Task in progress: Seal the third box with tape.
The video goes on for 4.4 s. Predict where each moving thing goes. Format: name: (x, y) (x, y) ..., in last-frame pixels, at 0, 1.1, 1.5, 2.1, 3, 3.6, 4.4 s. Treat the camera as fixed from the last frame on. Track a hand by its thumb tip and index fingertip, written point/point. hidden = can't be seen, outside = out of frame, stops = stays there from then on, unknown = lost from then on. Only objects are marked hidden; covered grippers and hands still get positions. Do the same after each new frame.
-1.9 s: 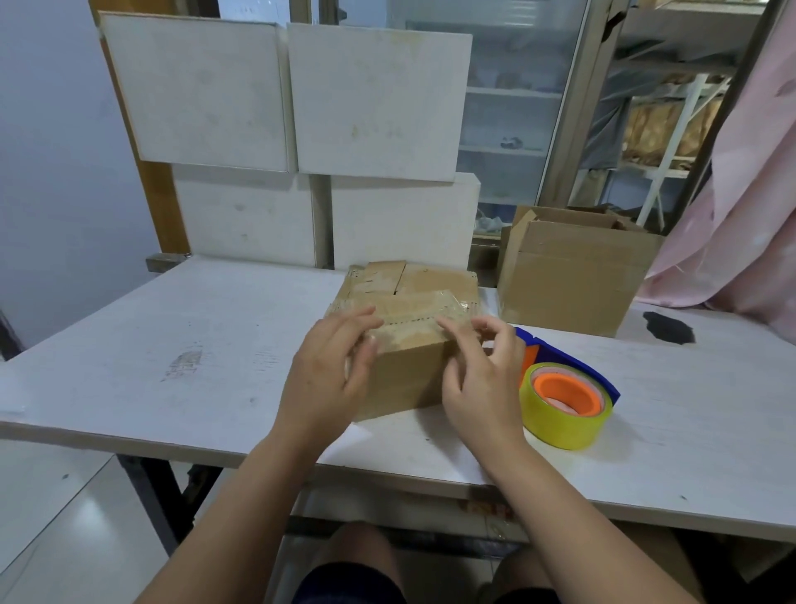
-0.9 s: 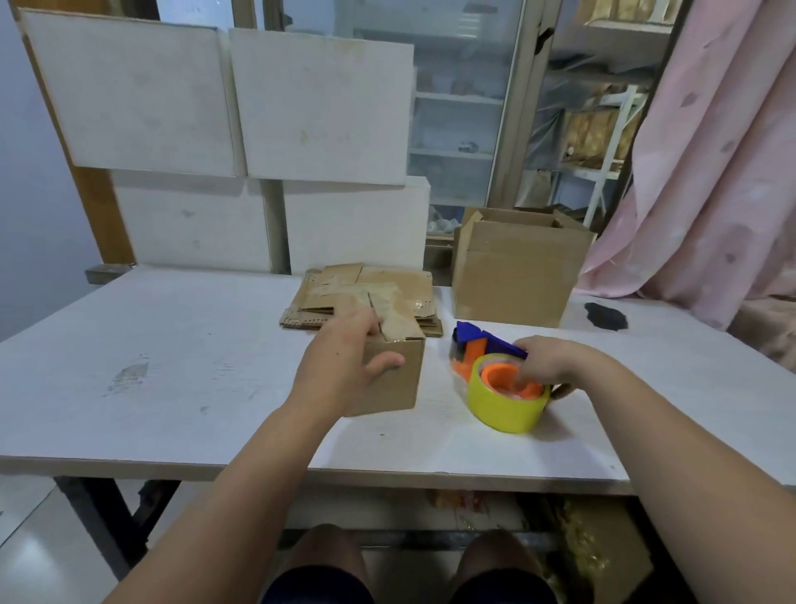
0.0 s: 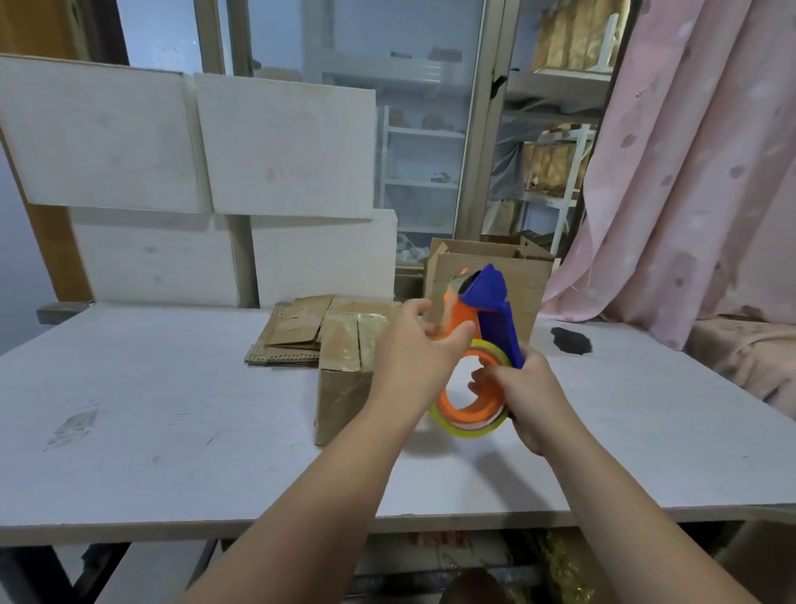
small brown cardboard box: (347, 374) (347, 374) (347, 374) (347, 374) (347, 374) (347, 374) (332, 388)
blue and orange tape dispenser with yellow tape: (478, 349) (425, 355) (435, 352) (431, 349) (420, 359) (410, 373) (395, 380)
left hand: (470, 318)/(442, 304) (335, 345)/(331, 336) (308, 352)/(307, 354) (304, 348)/(305, 358) (303, 340)/(296, 350) (298, 364)/(299, 375) (283, 397)/(291, 345)
right hand: (474, 377)/(471, 342) (444, 377)/(431, 328) (461, 374)/(446, 326) (439, 351)/(432, 279) (433, 364)/(430, 295) (419, 380)/(417, 320) (405, 379)/(398, 319)

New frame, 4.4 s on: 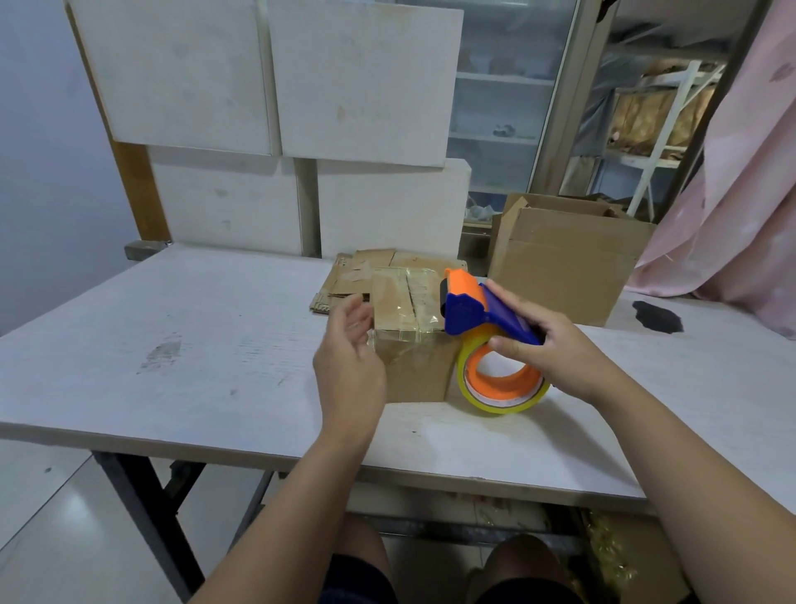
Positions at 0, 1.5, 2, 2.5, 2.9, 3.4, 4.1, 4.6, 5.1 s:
small brown cardboard box: (413, 342) (413, 340) (417, 343) (420, 342) (414, 323) (403, 310) (421, 304) (422, 298) (426, 333)
blue and orange tape dispenser with yellow tape: (493, 340) (536, 336) (552, 374) (572, 377) (562, 354) (554, 345) (558, 403) (565, 407) (572, 395)
left hand: (354, 347)/(364, 294) (405, 334)/(408, 326) (402, 333)/(405, 327) (400, 334)/(406, 325) (410, 374)/(428, 324) (445, 372)/(445, 327) (490, 365)/(460, 338) (481, 353)/(458, 344) (462, 338)/(461, 317)
right hand: (487, 341)/(481, 276) (521, 343)/(527, 268) (523, 374)/(525, 303) (522, 372)/(507, 304) (498, 340)/(470, 296) (487, 328)/(468, 301) (514, 346)/(504, 379) (548, 360)/(505, 383) (544, 348)/(521, 383)

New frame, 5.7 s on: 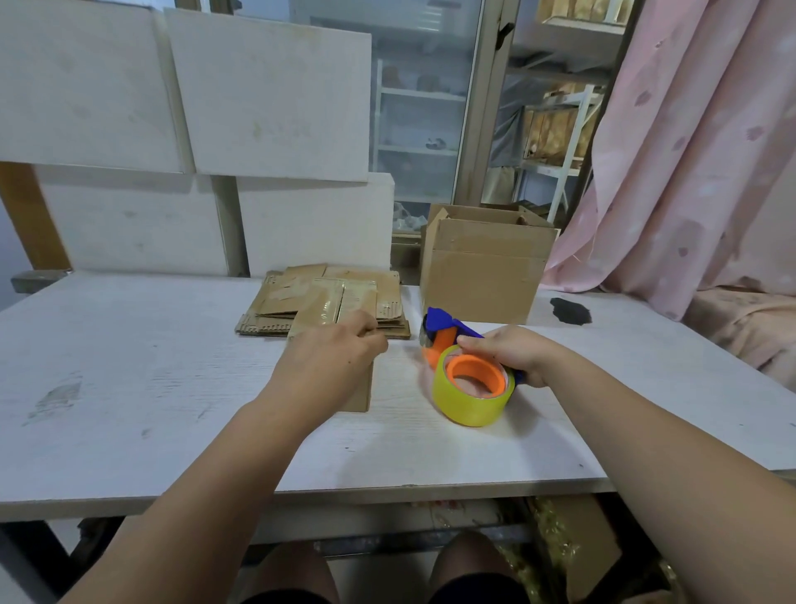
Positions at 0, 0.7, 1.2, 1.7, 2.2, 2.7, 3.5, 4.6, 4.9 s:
small brown cardboard box: (338, 318) (339, 314) (354, 360) (354, 354) (347, 360) (339, 346) (329, 350) stops
left hand: (341, 362)/(374, 345) (364, 336)/(383, 288) (340, 340)/(387, 304) (336, 353)/(347, 341) (341, 327)/(331, 347) (330, 340)/(323, 315) (283, 347)/(307, 326) (310, 370)/(304, 328) (309, 358)/(310, 325)
right hand: (454, 342)/(463, 361) (435, 314)/(430, 306) (388, 360)/(378, 326) (394, 347)/(363, 320) (383, 351)/(355, 333) (390, 342)/(360, 329) (376, 350)/(357, 321) (349, 352)/(350, 331) (363, 329)/(354, 340)

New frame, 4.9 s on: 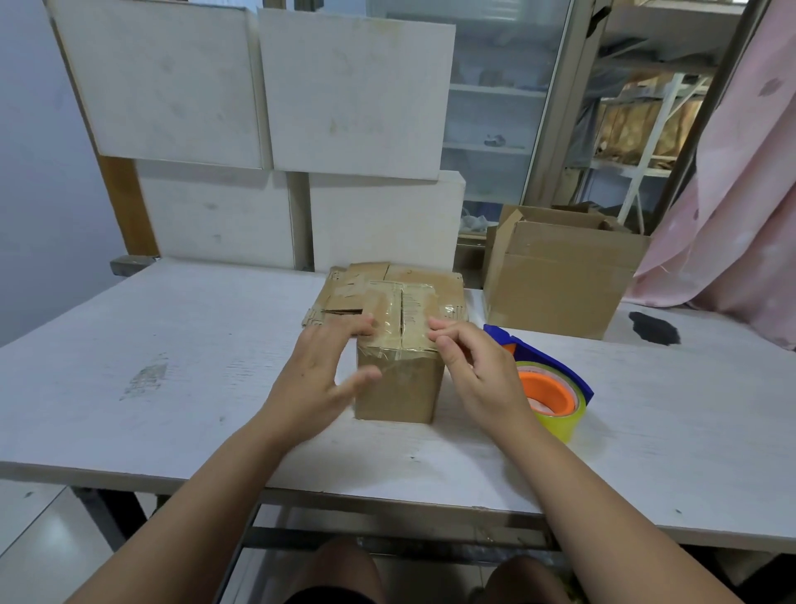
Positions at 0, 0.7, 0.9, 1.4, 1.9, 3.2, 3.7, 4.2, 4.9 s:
small brown cardboard box: (399, 354) (399, 353) (400, 353) (399, 352) (400, 353) (415, 278) (492, 306) (640, 281) (590, 319)
left hand: (384, 363)/(384, 328) (400, 357)/(415, 326) (401, 358)/(412, 322) (407, 352)/(410, 332) (380, 350)/(395, 334) (355, 276)/(311, 249) (413, 292)/(420, 273) (576, 224)/(581, 257) (572, 275)/(581, 291)
right hand: (437, 336)/(426, 346) (420, 351)/(407, 325) (419, 360)/(406, 325) (419, 355)/(411, 327) (427, 351)/(412, 335) (409, 370)/(462, 250) (547, 304)/(590, 236) (681, 260)/(701, 222) (629, 287)/(617, 302)

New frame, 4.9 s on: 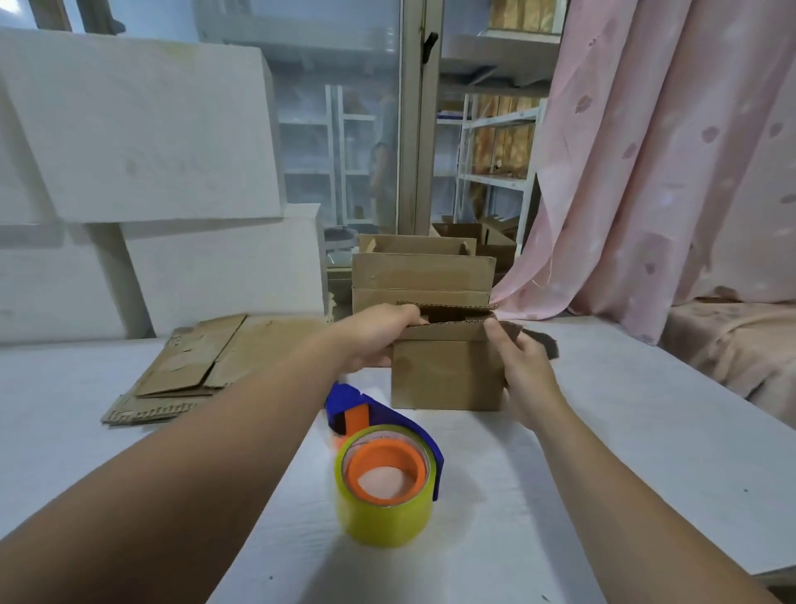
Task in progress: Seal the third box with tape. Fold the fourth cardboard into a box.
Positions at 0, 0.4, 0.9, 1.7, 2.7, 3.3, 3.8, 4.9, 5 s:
small brown cardboard box: (448, 359) (436, 355) (434, 352) (431, 342) stops
brown folding cardboard carton: (236, 351) (236, 351) (236, 351) (236, 351) (262, 352) (244, 332) (236, 333) (230, 438) (227, 435)
left hand: (421, 313)/(435, 328) (435, 320)/(430, 331) (422, 326)/(408, 302) (321, 279)/(319, 273) (147, 362)/(144, 367) (119, 390)/(110, 341) (58, 331)/(62, 314) (68, 368)/(62, 360) (56, 375)/(35, 382)
right hand: (479, 318)/(476, 333) (462, 368)/(447, 316) (475, 372)/(438, 329) (473, 301)/(497, 246) (254, 372)/(256, 374) (270, 354)/(280, 340) (260, 336)/(292, 322) (91, 448)/(167, 323) (114, 431)/(160, 328)

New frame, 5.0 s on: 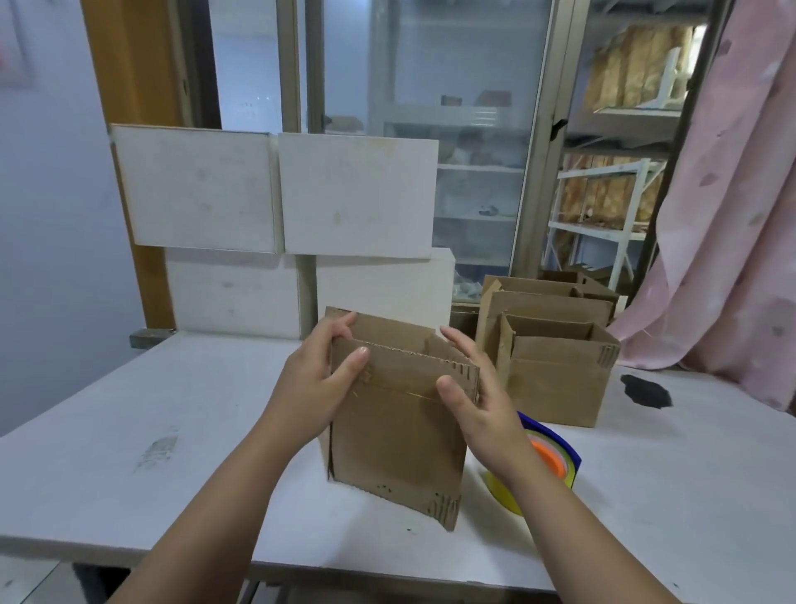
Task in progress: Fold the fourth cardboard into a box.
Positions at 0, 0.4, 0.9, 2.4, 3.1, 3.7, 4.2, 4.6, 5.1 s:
blue and orange tape dispenser with yellow tape: (549, 461) (549, 461) (549, 461) (549, 461) (549, 461) (549, 461) (549, 461) (549, 461) (521, 459)
brown folding cardboard carton: (398, 417) (390, 418) (398, 415) (420, 336) (379, 421) (384, 427) (386, 427) (392, 431) (415, 440)
left hand: (363, 348)/(356, 350) (364, 363)/(370, 342) (368, 353)/(382, 367) (318, 340)/(340, 356) (309, 417)/(334, 411) (329, 403)/(353, 402) (334, 393)/(325, 363) (331, 391)/(346, 360) (405, 404)/(399, 416)
right hand: (429, 378)/(436, 327) (493, 330)/(439, 316) (431, 368)/(448, 316) (380, 383)/(355, 361) (391, 443)/(450, 349) (421, 450)/(416, 389) (431, 396)/(448, 351) (430, 395)/(414, 385) (510, 424)/(498, 386)

